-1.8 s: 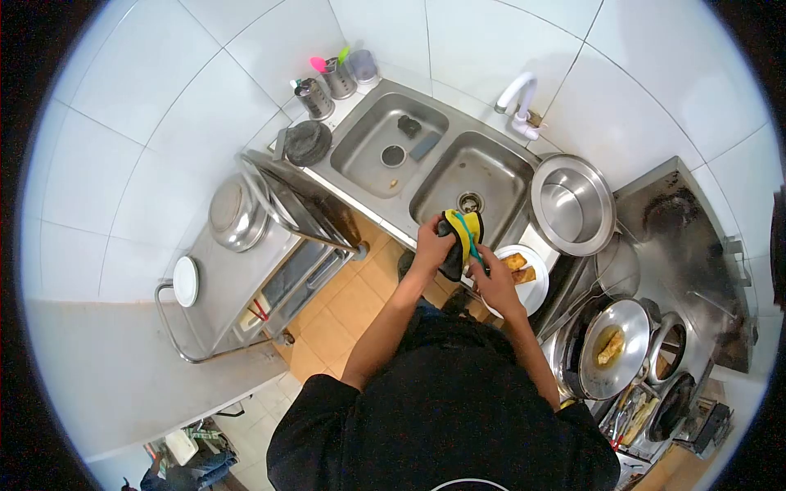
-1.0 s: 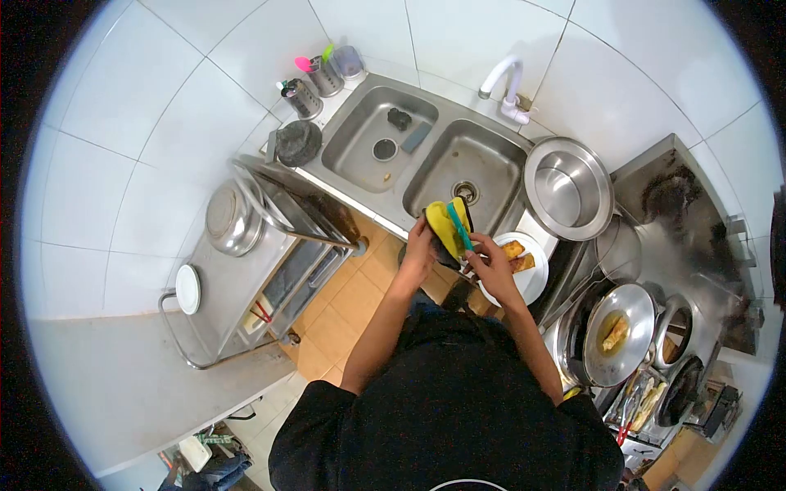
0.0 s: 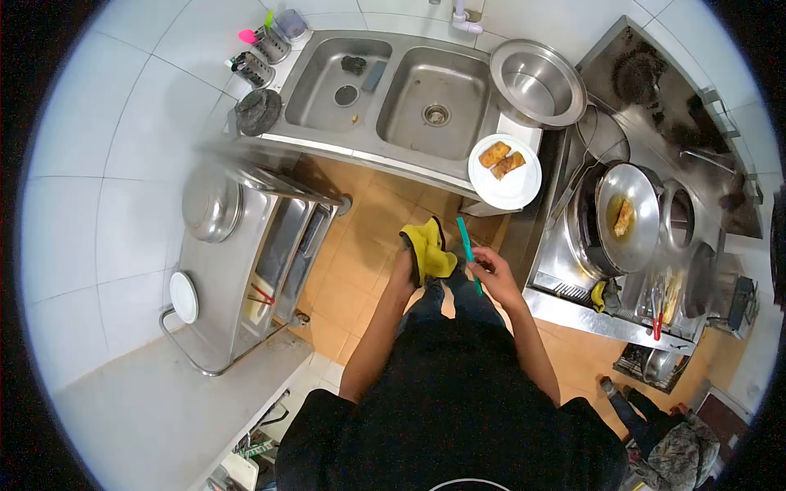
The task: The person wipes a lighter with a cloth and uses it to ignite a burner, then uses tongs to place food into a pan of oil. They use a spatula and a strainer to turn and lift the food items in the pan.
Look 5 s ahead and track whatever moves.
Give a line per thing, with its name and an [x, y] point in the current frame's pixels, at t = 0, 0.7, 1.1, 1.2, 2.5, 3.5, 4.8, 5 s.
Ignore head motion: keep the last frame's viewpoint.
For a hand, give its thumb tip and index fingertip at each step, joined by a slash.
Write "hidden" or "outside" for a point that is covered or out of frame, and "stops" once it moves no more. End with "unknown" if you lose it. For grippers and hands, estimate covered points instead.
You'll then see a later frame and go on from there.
teal lighter: [467, 243] [560, 289] [565, 305] [566, 304] [573, 306] stops
yellow and grey cloth: [426, 250] [548, 281] [548, 290] [550, 288] [554, 292] [559, 309] [582, 211] [585, 193]
stained yellow and dark grey cloth: [605, 295] [605, 295] [605, 295] [605, 295] [605, 295] [622, 302] [666, 254] [662, 241]
left hand: [411, 228]/[427, 227] [550, 296]/[545, 279] [542, 302]/[538, 280] [544, 303]/[540, 280] [550, 303]/[547, 282] [614, 313]/[617, 297] [566, 200]/[571, 184] [572, 177]/[574, 166]
right hand: [470, 260]/[470, 248] [568, 305]/[570, 290] [575, 314]/[576, 303] [575, 313]/[576, 302] [582, 318]/[584, 304] [640, 303]/[627, 297] [680, 255]/[680, 247] [675, 240]/[673, 234]

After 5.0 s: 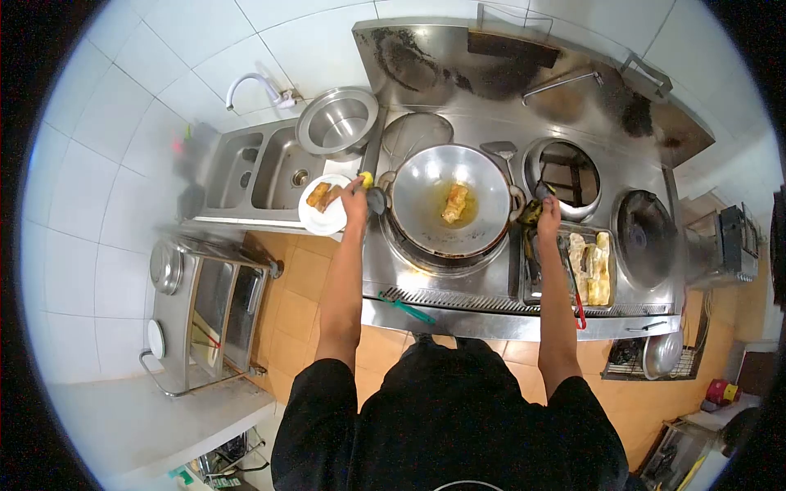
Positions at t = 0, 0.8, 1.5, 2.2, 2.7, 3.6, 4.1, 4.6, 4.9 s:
yellow and grey cloth: [371, 193] [385, 183] [383, 182] [480, 170] [641, 238] [649, 223] [657, 215] [637, 318] [588, 342]
stained yellow and dark grey cloth: [537, 206] [520, 200] [519, 202] [617, 227] [686, 273] [680, 242] [684, 240] [687, 300] [639, 326]
steel two-handled wok: [451, 200] [449, 201] [448, 203] [543, 208] [651, 262] [654, 238] stops
golden fried roll: [456, 203] [456, 203] [454, 205] [535, 209] [653, 271] [652, 233] stops
left hand: [361, 184]/[363, 175] [381, 181]/[374, 187] [379, 177]/[377, 181] [460, 159]/[436, 160] [615, 223]/[601, 218] [628, 211]/[610, 207] [628, 200]/[614, 200] [591, 324]/[582, 316] [537, 337]/[532, 331]
right hand: [547, 196]/[548, 192] [525, 196]/[530, 191] [525, 200]/[528, 194] [624, 221]/[622, 214] [690, 271]/[689, 265] [681, 238]/[679, 234] [684, 237]/[685, 233] [691, 296]/[684, 287] [638, 315]/[629, 303]

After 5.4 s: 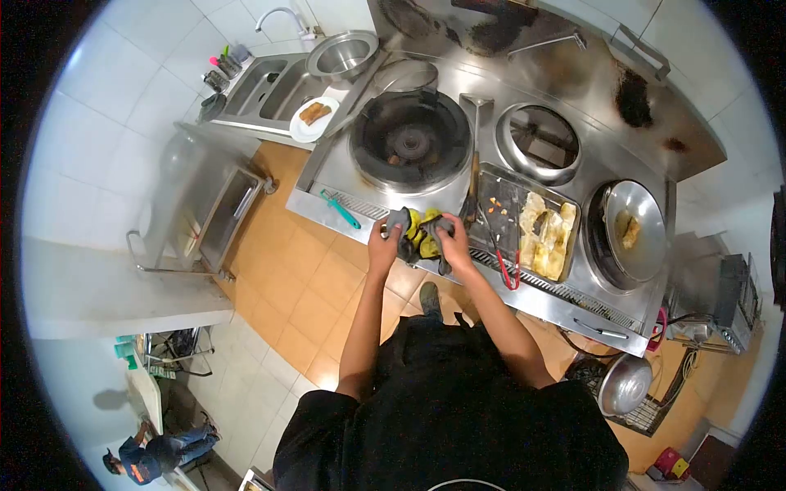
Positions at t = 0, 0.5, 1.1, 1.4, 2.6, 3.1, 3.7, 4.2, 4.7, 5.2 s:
stained yellow and dark grey cloth: [430, 237] [427, 219] [432, 227] stops
red-handled metal tongs: [502, 252] [502, 252] [493, 234] [492, 240] [525, 253] [528, 250] [560, 247] [588, 278] [645, 270] [657, 270]
left hand: [397, 223]/[389, 218] [406, 223]/[400, 206] [393, 212]/[394, 204] [412, 206]/[414, 197] [347, 208]/[343, 210] [449, 241]/[446, 243] [513, 249]/[508, 252] [571, 288]/[563, 292] [579, 297]/[570, 296] [587, 290]/[579, 293]
right hand: [437, 225]/[443, 212] [408, 230]/[424, 206] [488, 249]/[500, 230] [500, 266]/[523, 248] [516, 280]/[535, 270] [521, 283]/[535, 275] [566, 283]/[573, 272] [605, 312]/[610, 298] [653, 302]/[648, 297] [673, 284]/[664, 303]

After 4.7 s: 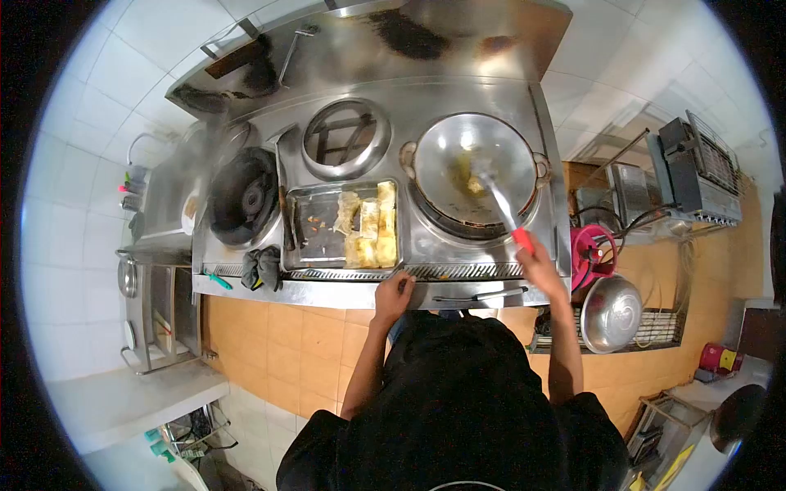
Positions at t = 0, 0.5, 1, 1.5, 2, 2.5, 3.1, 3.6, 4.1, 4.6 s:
red-handled metal tongs: [504, 206] [525, 198] [515, 188] [501, 179] [515, 183] [501, 177] [498, 169] [482, 159] [489, 157] [509, 185]
golden fried roll: [474, 176] [474, 176] [473, 174] [463, 155] [472, 164] [455, 152] [451, 150] [446, 153] [467, 174] [467, 174]
left hand: [414, 275]/[408, 278] [412, 266]/[408, 272] [410, 262]/[406, 267] [397, 260]/[394, 265] [404, 259]/[400, 266] [403, 259]/[401, 264] [407, 258]/[404, 262] [403, 258]/[401, 263] [406, 257]/[403, 264] [409, 260]/[406, 264]
right hand: [517, 243]/[517, 237] [546, 206]/[550, 233] [532, 186]/[545, 214] [522, 185]/[532, 212] [533, 188]/[544, 216] [521, 178]/[520, 200] [521, 174]/[517, 197] [501, 161]/[502, 187] [507, 158]/[512, 187] [526, 192]/[533, 219]

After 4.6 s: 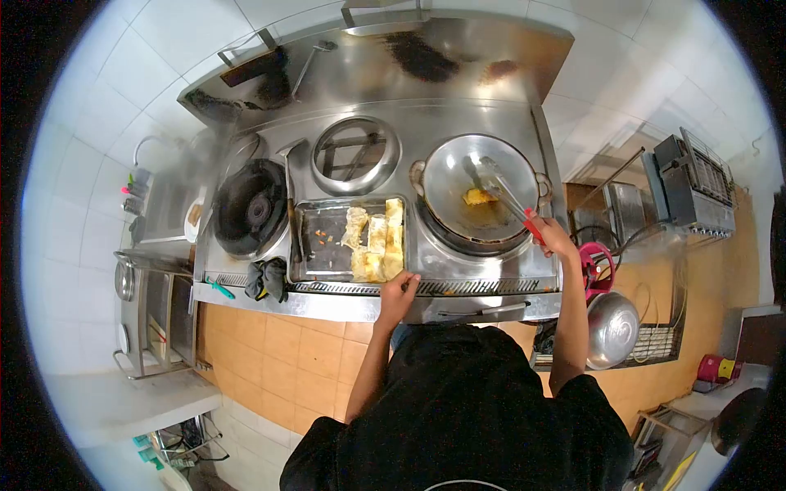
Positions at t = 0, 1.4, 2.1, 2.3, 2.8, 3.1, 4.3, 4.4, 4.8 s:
red-handled metal tongs: [513, 203] [502, 214] [525, 200] [532, 198] [511, 196] [508, 202] [512, 212] [511, 208] [509, 195]
golden fried roll: [480, 195] [487, 195] [491, 192] [491, 192] [461, 192] [475, 191] [472, 186] [475, 183] [475, 173]
right hand: [530, 209]/[536, 235] [520, 219]/[528, 240] [542, 215]/[544, 236] [547, 215]/[553, 228] [532, 218]/[535, 230] [529, 220]/[536, 227] [531, 214]/[541, 241] [528, 212]/[536, 239] [522, 199]/[527, 225]

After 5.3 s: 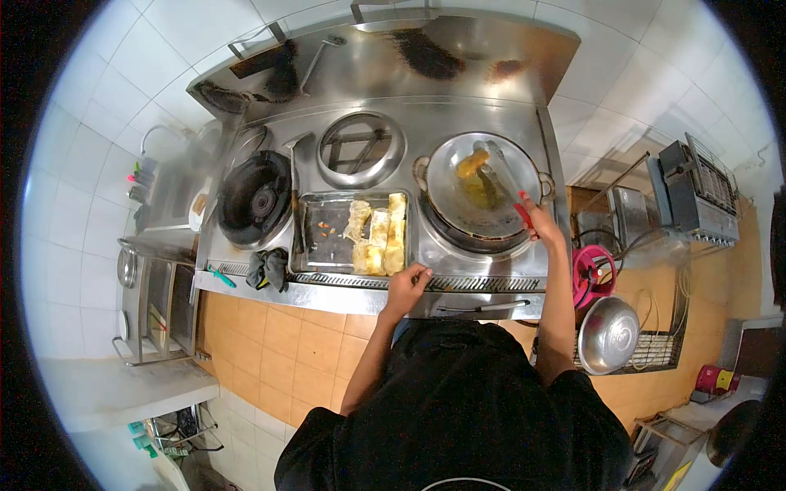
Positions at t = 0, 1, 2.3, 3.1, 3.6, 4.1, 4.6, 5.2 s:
red-handled metal tongs: [508, 187] [492, 184] [513, 242] [486, 238] [353, 259] [332, 257] [338, 260] [338, 260]
golden fried roll: [472, 163] [463, 166] [481, 183] [481, 183] [481, 183] [481, 183] hidden hidden
left hand: [430, 270]/[427, 271] [430, 273]/[426, 275] [432, 285]/[428, 286] [394, 303]/[392, 308] [325, 306]/[325, 304] [243, 248]/[249, 256] [202, 211]/[199, 204] [214, 212]/[214, 200]
right hand: [522, 190]/[519, 211] [509, 191]/[513, 215] [526, 273]/[538, 259] [490, 274]/[503, 258] [352, 289]/[366, 264] [318, 266]/[333, 251] [290, 226]/[297, 210] [305, 214]/[314, 204]

